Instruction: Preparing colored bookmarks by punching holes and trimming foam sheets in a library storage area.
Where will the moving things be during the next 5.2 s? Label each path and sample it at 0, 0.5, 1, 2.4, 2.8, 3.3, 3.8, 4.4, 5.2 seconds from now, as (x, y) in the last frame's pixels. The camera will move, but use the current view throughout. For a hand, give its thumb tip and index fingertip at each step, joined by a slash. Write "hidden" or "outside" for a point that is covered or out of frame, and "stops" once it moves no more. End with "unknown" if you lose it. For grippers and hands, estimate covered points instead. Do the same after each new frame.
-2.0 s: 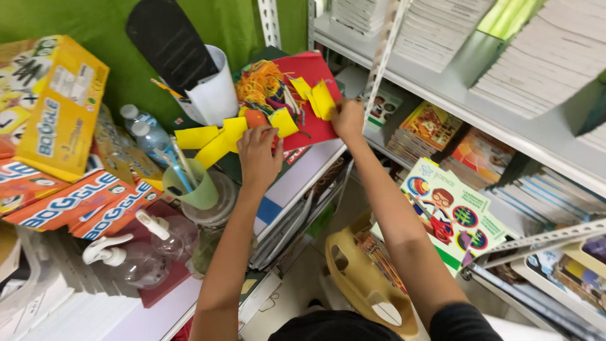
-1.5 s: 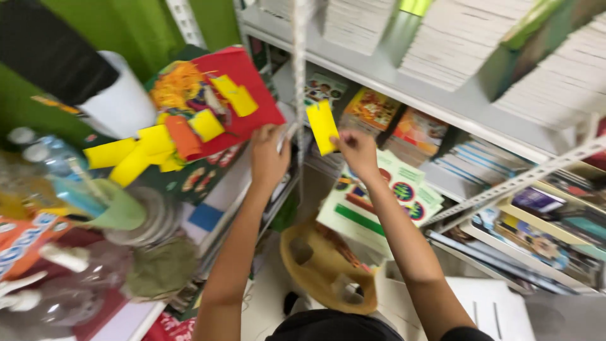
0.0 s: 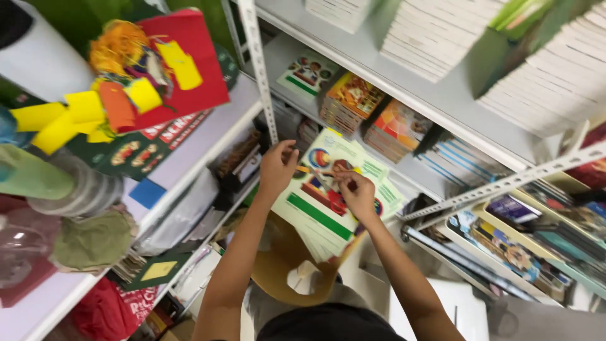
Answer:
yellow foam bookmark: (357, 172) (361, 190) stops
yellow foam bookmark: (186, 72) (186, 72) (216, 74) (328, 194) stops
yellow foam bookmark: (171, 54) (171, 54) (171, 54) (171, 54) (171, 54) (186, 52) (198, 89) (264, 142) (278, 157)
left hand: (298, 152)/(294, 143) (183, 122)/(178, 114) (174, 108)/(168, 96) (306, 149)/(305, 143) (196, 107)/(192, 100) (173, 96)/(168, 88) (211, 94)/(212, 96) (267, 138)/(269, 135) (290, 147)/(288, 144)
right hand: (342, 180)/(341, 175) (226, 107)/(225, 101) (230, 84)/(236, 77) (331, 179)/(338, 167) (221, 106)/(223, 98) (198, 71)/(207, 70) (203, 122)/(205, 116) (285, 131)/(286, 124) (301, 142)/(302, 140)

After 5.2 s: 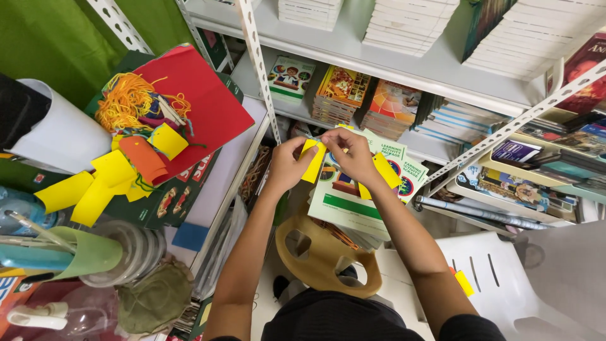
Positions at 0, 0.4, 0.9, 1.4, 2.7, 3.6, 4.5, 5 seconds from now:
yellow foam bookmark: (312, 160) (314, 150) (317, 142) (303, 155) (307, 160) (313, 184) (292, 172) (266, 173)
red-handled scissors: (346, 178) (346, 178) (346, 178) hidden hidden (349, 190) (314, 183) (316, 170)
left hand: (315, 148)/(311, 146) (315, 147)/(303, 133) (315, 150)/(313, 144) (303, 149)/(302, 144) (314, 164)/(314, 150) (314, 175)/(315, 174) (286, 161)/(287, 162) (264, 162)/(263, 163)
right hand: (324, 140)/(324, 138) (322, 142)/(323, 143) (325, 145)/(321, 148) (313, 151)/(311, 142) (319, 156)/(317, 152) (337, 180)/(338, 176) (324, 190)/(327, 186) (323, 183)/(323, 176)

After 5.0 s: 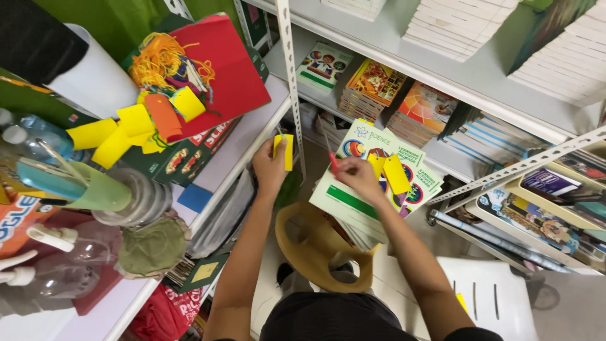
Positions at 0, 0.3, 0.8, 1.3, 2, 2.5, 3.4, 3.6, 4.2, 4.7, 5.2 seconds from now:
yellow foam bookmark: (284, 152) (286, 153) (292, 154) (293, 155) (285, 156) (288, 162) (304, 168) (296, 166) (295, 171) (236, 167) (186, 153)
red-handled scissors: (333, 161) (329, 172) (331, 169) (328, 166) (325, 164) (346, 169) hidden hidden (346, 187) stops
left hand: (284, 141)/(284, 142) (289, 145)/(285, 141) (290, 138)/(287, 144) (291, 139)/(289, 145) (284, 141)/(285, 145) (290, 154)/(287, 147) (308, 163)/(311, 160) (298, 159)/(298, 154) (298, 167)/(295, 159) (237, 160)/(232, 158) (181, 155)/(183, 153)
right hand: (338, 175)/(340, 168) (343, 176)/(333, 170) (341, 176)/(337, 180) (344, 174)/(333, 175) (332, 175)/(331, 177) (345, 179)/(358, 173) (320, 162)/(314, 156) (325, 151)/(321, 149) (302, 157)/(303, 158) (245, 155)/(250, 157) (206, 116)/(198, 103)

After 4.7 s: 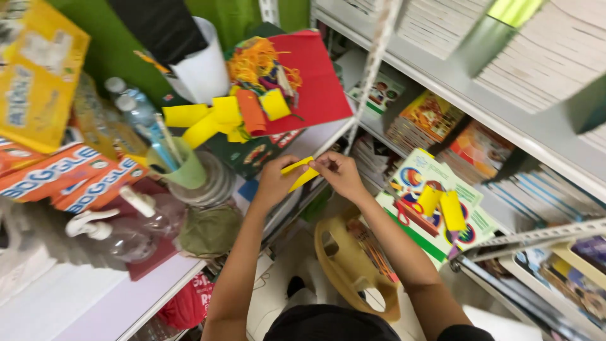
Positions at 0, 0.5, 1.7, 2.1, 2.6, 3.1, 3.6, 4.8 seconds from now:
yellow foam bookmark: (302, 173) (259, 152) (356, 169) (370, 177) (373, 174) (372, 173) (363, 164) (374, 167)
yellow foam bookmark: (275, 104) (272, 101) (354, 192) (369, 196) (371, 200) (367, 201) (370, 195) (362, 186)
short light blue yarn piece: hidden hidden (356, 172) (378, 173) (379, 183) (374, 184) (379, 178) (378, 184)
left hand: (305, 168)/(299, 165) (254, 153)/(256, 151) (356, 180)/(354, 179) (369, 183)/(367, 184) (371, 182)/(367, 182) (371, 183)/(366, 181) (367, 179)/(361, 173) (375, 183)/(371, 180)
right hand: (313, 164)/(316, 166) (284, 120)/(280, 107) (364, 178)/(367, 171) (388, 174)/(383, 179) (390, 180)/(384, 181) (381, 190)/(378, 181) (383, 181)/(383, 175) (380, 187)/(378, 182)

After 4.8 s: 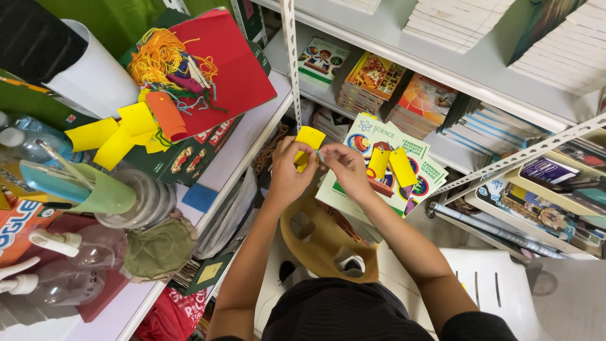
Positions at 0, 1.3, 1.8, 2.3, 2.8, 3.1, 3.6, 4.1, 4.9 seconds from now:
yellow foam bookmark: (309, 139) (299, 149) (302, 151) (296, 150) (295, 150) (295, 148) (301, 151) (320, 158) (335, 165)
yellow foam bookmark: (303, 161) (308, 169) (312, 174) (302, 173) (300, 172) (300, 169) (306, 172) (329, 179) (351, 187)
short light blue yarn piece: (320, 155) (310, 168) (314, 172) (307, 169) (308, 167) (307, 165) (316, 165) (335, 172) (352, 163)
left hand: (314, 155)/(309, 153) (303, 167)/(303, 165) (307, 171)/(307, 169) (301, 166)/(302, 166) (303, 167)/(303, 164) (302, 164)/(302, 163) (310, 166)/(309, 165) (326, 171)/(329, 171) (346, 181)/(339, 178)
right hand: (323, 158)/(320, 152) (316, 168)/(313, 164) (317, 173)/(316, 169) (311, 174)/(310, 166) (314, 172)/(311, 165) (312, 169)/(312, 165) (320, 176)/(322, 161) (342, 181)/(341, 172) (358, 162)/(356, 162)

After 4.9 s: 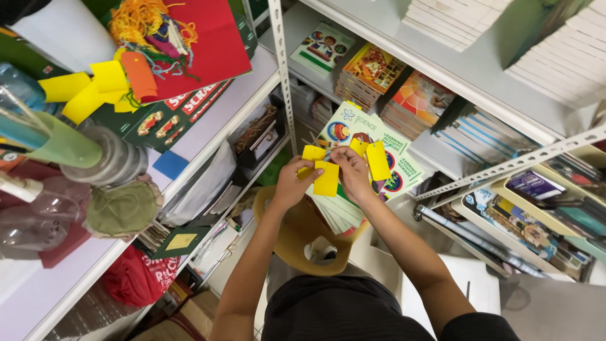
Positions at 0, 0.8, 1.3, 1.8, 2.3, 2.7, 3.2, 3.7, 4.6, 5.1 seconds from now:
yellow foam bookmark: (312, 154) (263, 146) (258, 145) (250, 143) (200, 134) (156, 125) (129, 112) (140, 109) (192, 90) (228, 98)
yellow foam bookmark: (326, 178) (274, 174) (262, 173) (259, 169) (223, 156) (183, 143) (157, 130) (163, 129) (211, 114) (247, 118)
cream and pink hole puncher: (175, 36) (175, 36) (175, 36) (175, 36) (175, 36) (175, 36) (173, 42) (166, 2) (231, 66) (261, 72)
short light blue yarn piece: (329, 154) (270, 154) (260, 153) (266, 144) (228, 72) (191, 62) hidden hidden hidden hidden
left hand: (321, 172)/(315, 168) (269, 163)/(265, 162) (261, 162)/(257, 161) (254, 161)/(253, 158) (212, 149)/(208, 148) (171, 139)/(169, 142) (142, 125)/(141, 130) (151, 121)/(152, 127) (203, 107)/(198, 103) (238, 109)/(233, 109)
right hand: (336, 154)/(334, 154) (279, 156)/(276, 140) (266, 156)/(267, 136) (277, 147)/(276, 131) (237, 71)/(240, 63) (198, 54)/(195, 47) (169, 52)/(177, 40) (160, 22)/outside (235, 49)/(233, 42) (263, 73)/(271, 55)

